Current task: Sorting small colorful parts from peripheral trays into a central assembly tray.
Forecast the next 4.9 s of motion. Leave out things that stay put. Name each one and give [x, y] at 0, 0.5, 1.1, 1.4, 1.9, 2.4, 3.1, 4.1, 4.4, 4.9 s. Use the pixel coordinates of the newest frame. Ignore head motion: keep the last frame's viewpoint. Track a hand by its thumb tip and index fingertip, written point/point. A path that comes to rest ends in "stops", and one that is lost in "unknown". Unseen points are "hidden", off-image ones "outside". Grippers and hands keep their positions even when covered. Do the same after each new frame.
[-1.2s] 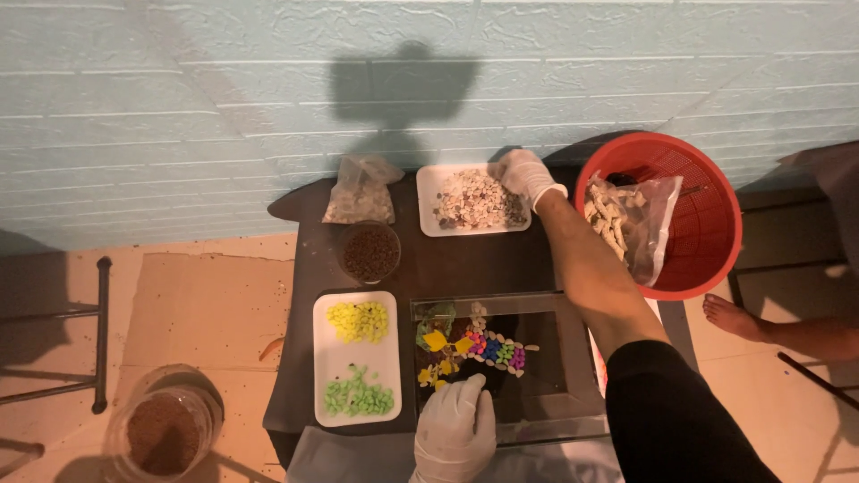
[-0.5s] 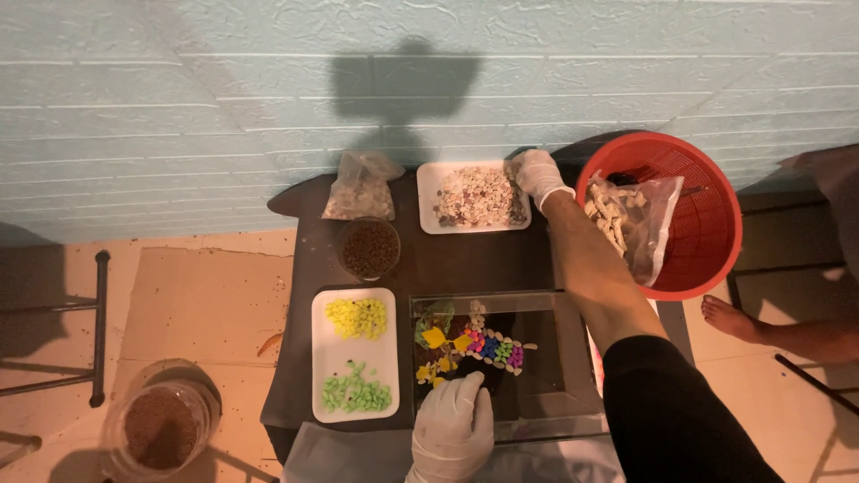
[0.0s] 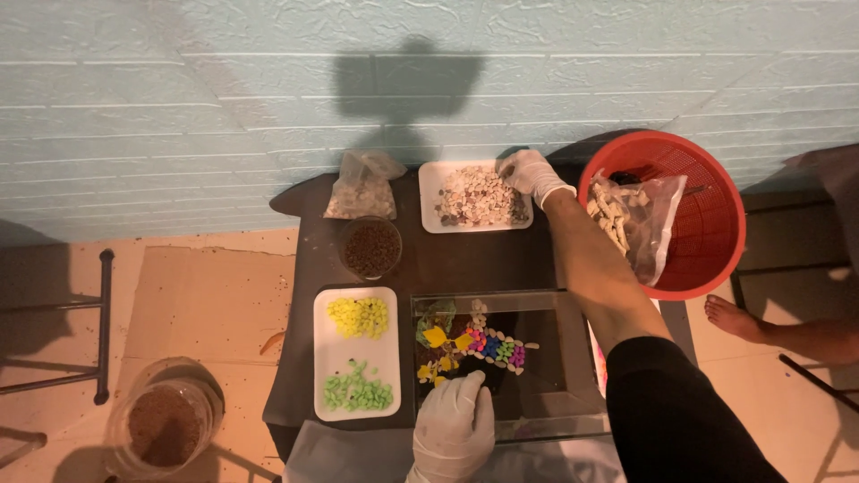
right hand: [510, 180]/[500, 179] [497, 170]/[496, 173] [498, 174]/[495, 176] [502, 179]/[492, 178] [502, 199]/[502, 192] [499, 191]/[502, 191] [491, 196]/[480, 194] [488, 204]/[488, 206] [485, 204]/[486, 207] [486, 213]/[466, 204]

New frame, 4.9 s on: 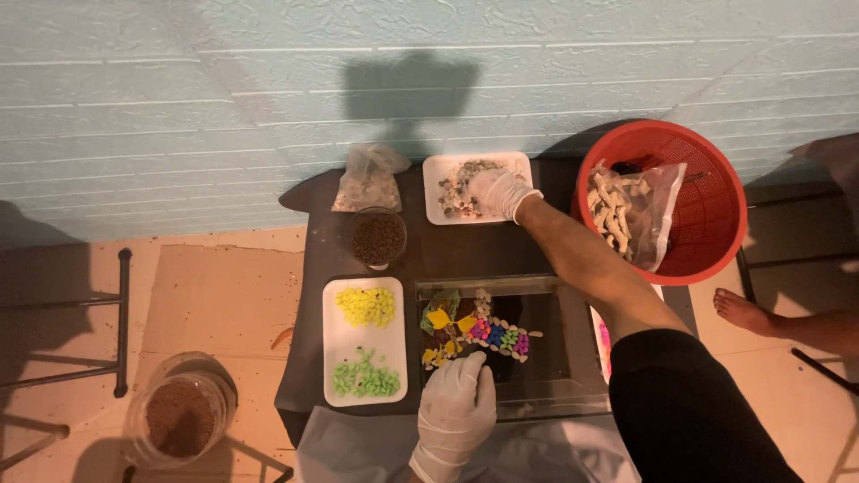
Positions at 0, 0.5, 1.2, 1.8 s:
pinch of small beige pebbles: hidden [481, 180] [537, 293] [535, 331]
right hand: [491, 205]/[471, 197] [486, 193]/[475, 184] [538, 299]/[523, 294] [557, 366]/[557, 368]

